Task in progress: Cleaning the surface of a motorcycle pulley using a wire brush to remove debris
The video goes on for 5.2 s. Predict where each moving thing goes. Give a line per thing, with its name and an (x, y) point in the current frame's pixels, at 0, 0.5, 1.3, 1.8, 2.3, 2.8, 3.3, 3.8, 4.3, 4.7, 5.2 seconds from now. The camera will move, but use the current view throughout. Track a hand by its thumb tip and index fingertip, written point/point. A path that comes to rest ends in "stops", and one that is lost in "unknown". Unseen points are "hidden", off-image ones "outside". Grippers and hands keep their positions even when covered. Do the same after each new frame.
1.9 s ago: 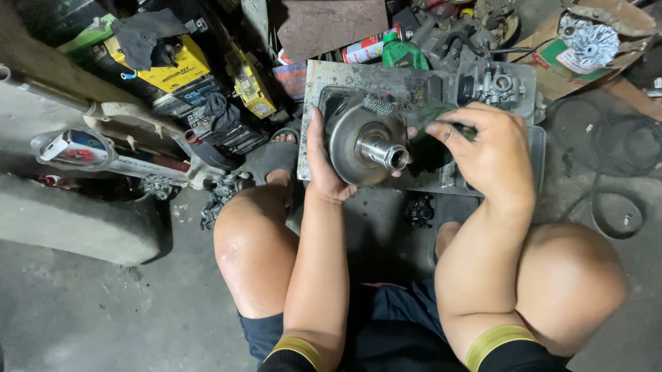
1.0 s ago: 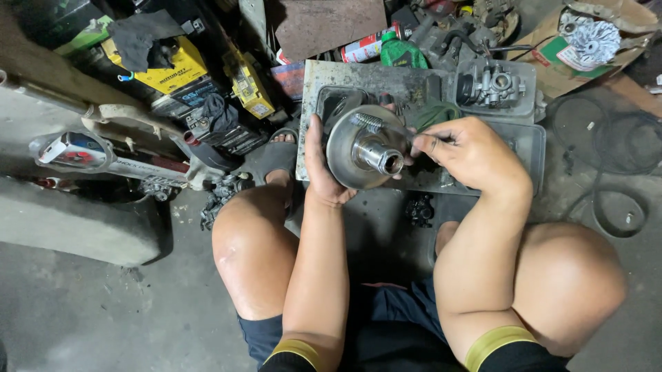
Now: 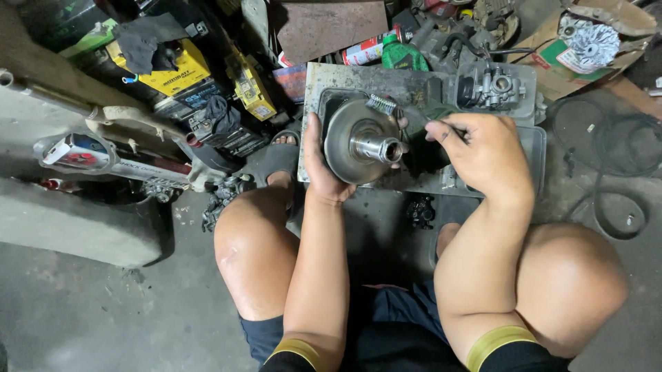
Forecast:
round steel pulley with shaft: (362, 143) (363, 141) (361, 137) (353, 133) (348, 133) (360, 145) (341, 129) (342, 133) (340, 126) (330, 125) (326, 124)
wire brush with green-black handle: (420, 120) (407, 120) (407, 121) (416, 111) (407, 119) (427, 135) (405, 158) (422, 129) (414, 144) (404, 139) (384, 165)
left hand: (300, 109)/(374, 104) (311, 111)/(365, 99) (317, 119)/(355, 100) (305, 120)/(353, 86) (281, 123)/(335, 95) (304, 116)/(383, 102) (291, 115)/(350, 82) (290, 117)/(354, 82) (289, 110)/(350, 76) (275, 115)/(330, 73) (270, 123)/(318, 77)
right hand: (434, 126)/(432, 132) (424, 126)/(421, 131) (421, 143)/(413, 139) (425, 133)/(418, 134) (426, 129)/(420, 124) (444, 143)/(441, 136) (426, 165)/(422, 156) (439, 139)/(435, 131) (434, 153)/(425, 144) (417, 143)/(412, 141) (400, 168)/(395, 168)

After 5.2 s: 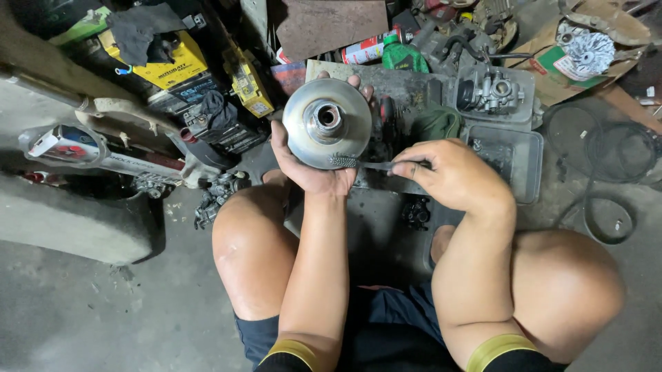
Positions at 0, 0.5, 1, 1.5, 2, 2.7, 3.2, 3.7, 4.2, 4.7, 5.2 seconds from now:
round steel pulley with shaft: (327, 123) (326, 123) (326, 122) (327, 124) (327, 124) (330, 125) (334, 126) (332, 125) (319, 126) (301, 131) (307, 130)
wire brush with green-black handle: (384, 165) (393, 151) (387, 162) (404, 142) (399, 144) (380, 151) (366, 161) (370, 161) (367, 165) (365, 164) (384, 139)
left hand: (270, 121)/(320, 75) (277, 125)/(320, 76) (279, 124)/(320, 78) (276, 125)/(322, 75) (276, 122)/(318, 74) (288, 126)/(321, 76) (283, 126)/(326, 79) (279, 126)/(323, 80) (262, 137)/(295, 85) (247, 155)/(269, 96) (252, 144)/(280, 91)
right hand: (400, 169)/(395, 169) (410, 160)/(407, 152) (406, 169)/(402, 160) (417, 150)/(413, 149) (410, 149)/(408, 146) (397, 157)/(393, 148) (385, 168)/(381, 159) (391, 169)/(386, 164) (387, 168)/(381, 182) (382, 167)/(383, 181) (400, 147)/(392, 153)

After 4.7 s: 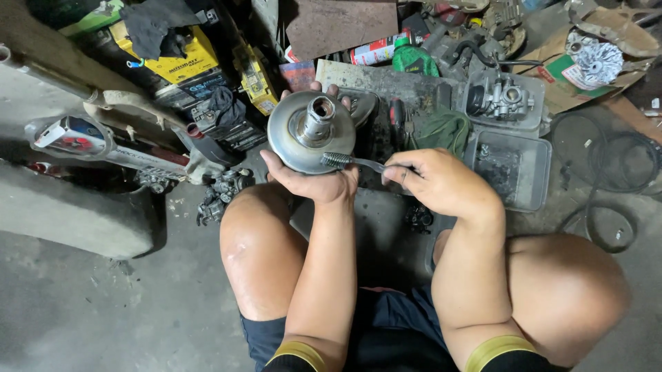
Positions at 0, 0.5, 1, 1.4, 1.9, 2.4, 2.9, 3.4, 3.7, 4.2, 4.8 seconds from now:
round steel pulley with shaft: (312, 130) (318, 129) (323, 127) (325, 127) (329, 125) (328, 125) (327, 126) (327, 126) (325, 125) (323, 128) (318, 130)
wire brush with green-black handle: (374, 165) (394, 142) (402, 134) (381, 160) (394, 156) (395, 151) (398, 142) (403, 119) (402, 133) (393, 141) (375, 170)
left hand: (258, 152)/(282, 94) (263, 142)/(293, 89) (266, 135)/(304, 85) (268, 134)/(308, 84) (272, 128)/(313, 80) (272, 128)/(313, 81) (271, 131)/(312, 82) (270, 133)/(308, 89) (269, 132)/(309, 87) (266, 137)/(303, 88) (264, 145)/(292, 95)
right hand: (392, 169)/(391, 183) (410, 150)/(401, 156) (420, 143)/(410, 149) (395, 163)/(403, 184) (405, 161)/(406, 171) (409, 159)/(403, 164) (412, 149)/(406, 145) (418, 132)/(416, 128) (417, 145)/(410, 145) (410, 151)/(405, 150) (395, 177)/(389, 177)

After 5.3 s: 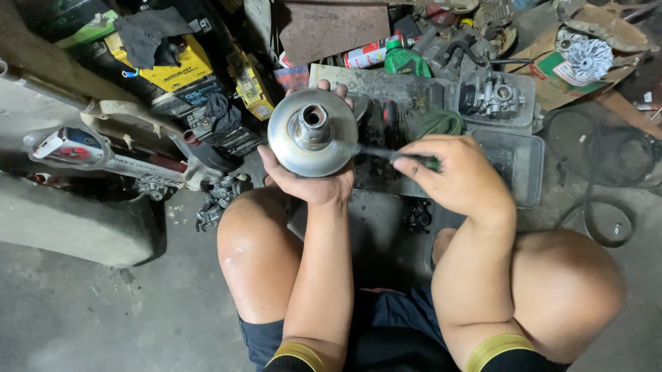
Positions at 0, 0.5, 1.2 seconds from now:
wire brush with green-black handle: (390, 154) (399, 123) (386, 144)
left hand: (257, 144)/(288, 91) (265, 138)/(303, 89) (259, 141)/(297, 86)
right hand: (403, 157)/(395, 155) (411, 135)/(415, 130) (402, 156)/(400, 150)

